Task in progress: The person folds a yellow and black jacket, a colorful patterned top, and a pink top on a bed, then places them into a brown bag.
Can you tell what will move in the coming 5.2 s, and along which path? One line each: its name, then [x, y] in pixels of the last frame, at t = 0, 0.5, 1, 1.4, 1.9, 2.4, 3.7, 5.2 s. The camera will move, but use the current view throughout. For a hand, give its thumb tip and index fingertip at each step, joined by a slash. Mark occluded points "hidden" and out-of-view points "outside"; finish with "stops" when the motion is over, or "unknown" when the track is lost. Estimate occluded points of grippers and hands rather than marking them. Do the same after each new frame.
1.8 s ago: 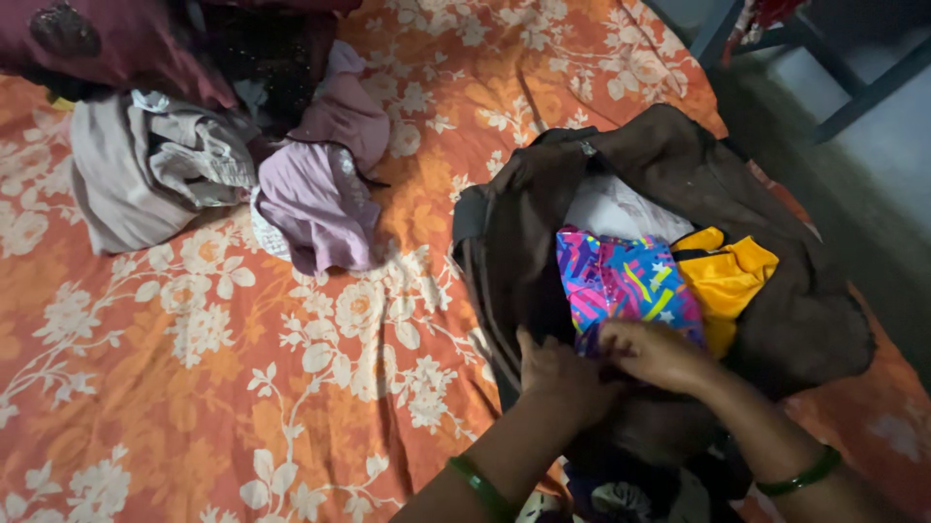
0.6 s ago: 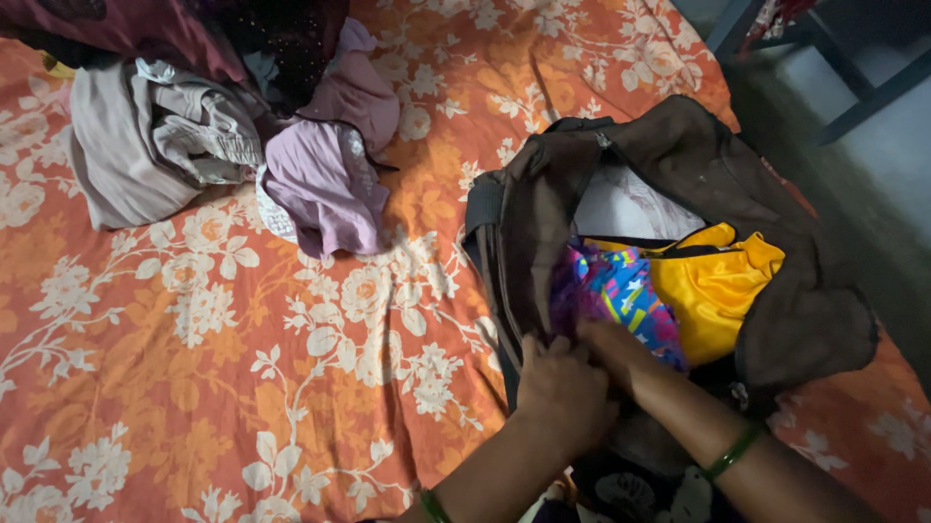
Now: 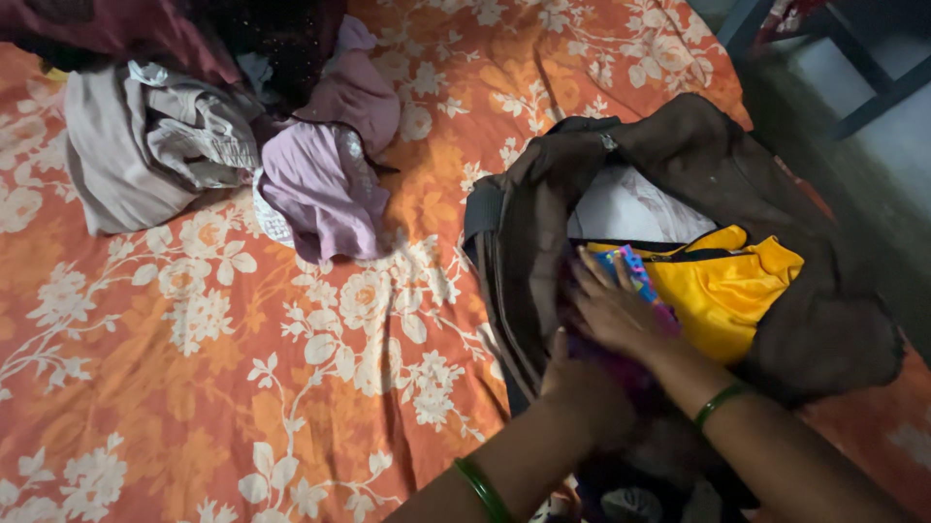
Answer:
colorful patterned top: [623, 312] [621, 315] [606, 326] [585, 349] stops
pink top with white lace: [321, 192] [321, 192] [321, 192] [321, 192] [325, 204] [370, 325] [353, 364] [292, 350]
left hand: [629, 413]/[615, 391] [614, 412]/[603, 385] [610, 405]/[607, 376] [408, 308]/[404, 292] [342, 281]/[338, 284] [380, 502]/[383, 488] [338, 417]/[337, 412] outside
right hand: [580, 313]/[567, 287] [564, 323]/[574, 301] [605, 291]/[589, 271] [455, 322]/[429, 301] [415, 409]/[395, 358] [414, 396]/[414, 362] [355, 405]/[359, 398] unknown

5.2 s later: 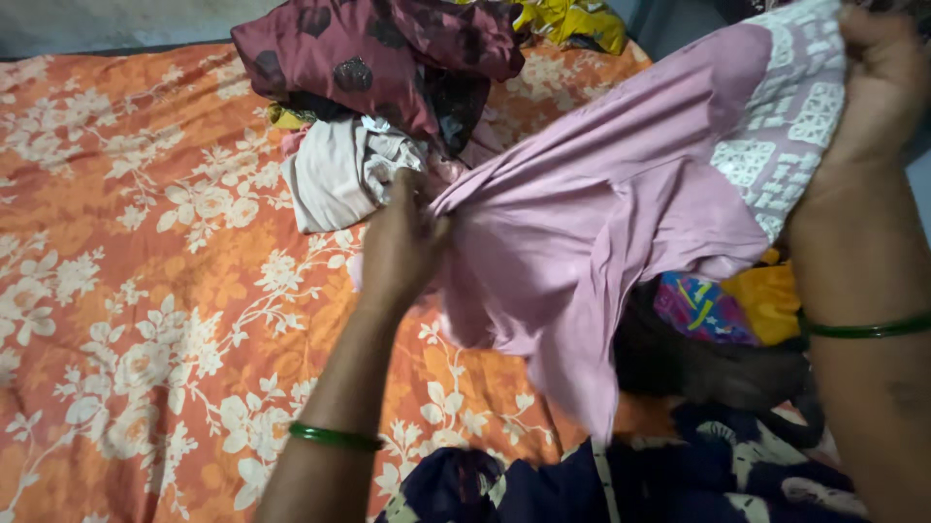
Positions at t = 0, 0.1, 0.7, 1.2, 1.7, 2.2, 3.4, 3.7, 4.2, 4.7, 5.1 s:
pink top with white lace: [596, 225] [605, 207] [537, 226] [442, 257] [441, 311] [444, 299] [444, 144] [431, 256] [420, 291] [408, 299] [402, 307]
left hand: [449, 217]/[425, 193] [423, 218]/[404, 198] [347, 189]/[363, 186] [293, 207]/[299, 214] [426, 299]/[423, 295] [472, 296]/[462, 272] [342, 178]/[319, 149] [365, 354]/[354, 329] [349, 429]/[350, 411] [414, 417]/[401, 392] [492, 367]/[495, 366]
right hand: [855, 22]/[828, 15] [862, 30]/[828, 15] [773, 82]/[742, 81] [592, 173]/[593, 166] [506, 332]/[515, 323] [568, 265]/[561, 259] [667, 171]/[668, 163] [624, 268]/[619, 262] [615, 303]/[618, 296] [606, 326]/[600, 312] [517, 231]/[511, 208]

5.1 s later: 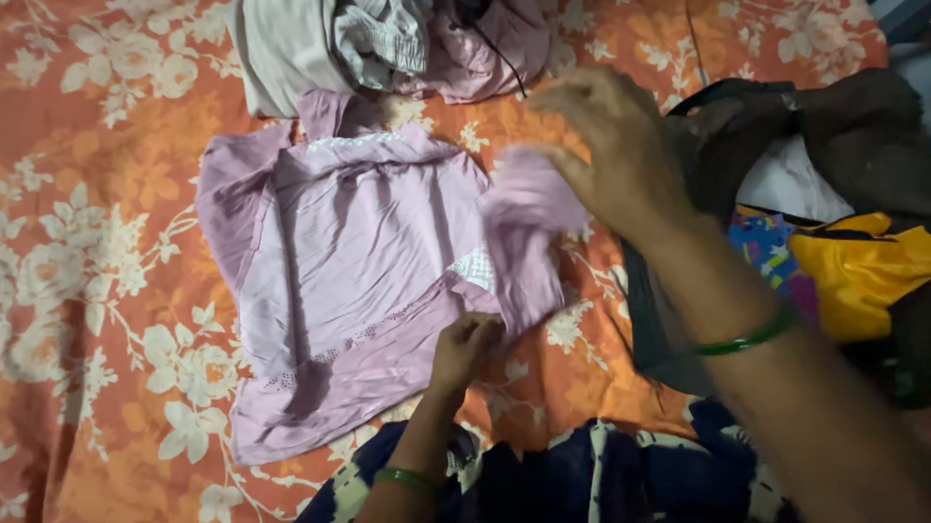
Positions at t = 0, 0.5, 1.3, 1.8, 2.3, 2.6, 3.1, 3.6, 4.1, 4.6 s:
pink top with white lace: [381, 276] [379, 279] [384, 277] [381, 284] [368, 285] [372, 294] [375, 294] [401, 297] [409, 301] [411, 294]
left hand: [495, 327]/[499, 322] [515, 351]/[506, 345] [482, 327]/[475, 316] [409, 296]/[400, 282] [283, 268]/[274, 265] [260, 311]/[250, 299] [348, 272]/[341, 268] [366, 283]/[355, 281] [411, 357]/[419, 332] [427, 338]/[407, 322]
right hand: [563, 171]/[561, 135] [544, 304]/[549, 300] [559, 321]/[563, 305] [512, 297]/[511, 273] [446, 218]/[446, 205] [512, 241]/[506, 241] [496, 309]/[489, 294] [499, 296]/[496, 285] [470, 325]/[481, 324] [503, 328]/[509, 317]

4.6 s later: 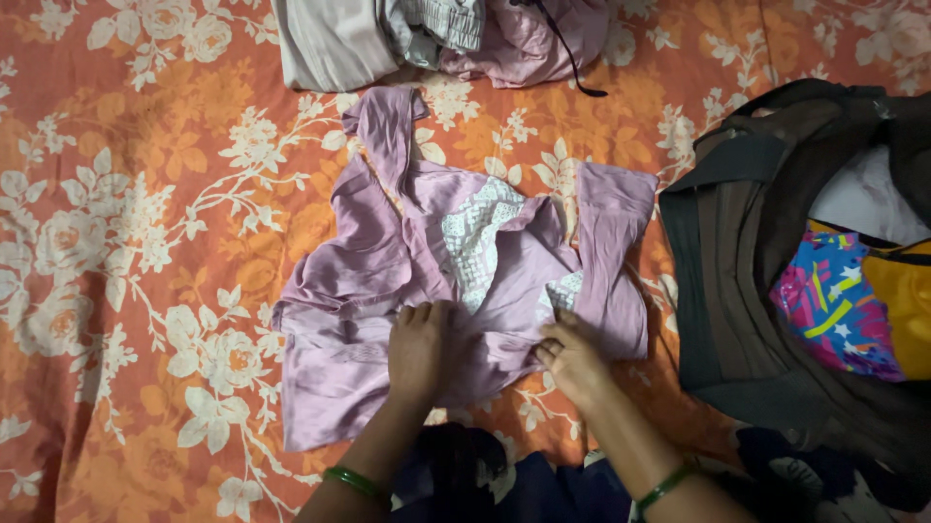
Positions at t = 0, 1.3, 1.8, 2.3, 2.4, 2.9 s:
pink top with white lace: [454, 283] [508, 246] [503, 260] [503, 262] [501, 259] [503, 245]
left hand: [473, 333]/[452, 314] [491, 365]/[484, 351] [448, 323]/[447, 315] [454, 344]/[444, 332] [470, 362]/[447, 340] [472, 235]/[478, 226]
right hand: [545, 326]/[550, 314] [579, 315]/[572, 307] [542, 318]/[555, 301] [568, 315]/[570, 310] [576, 310]/[575, 309] [619, 226]/[623, 191]

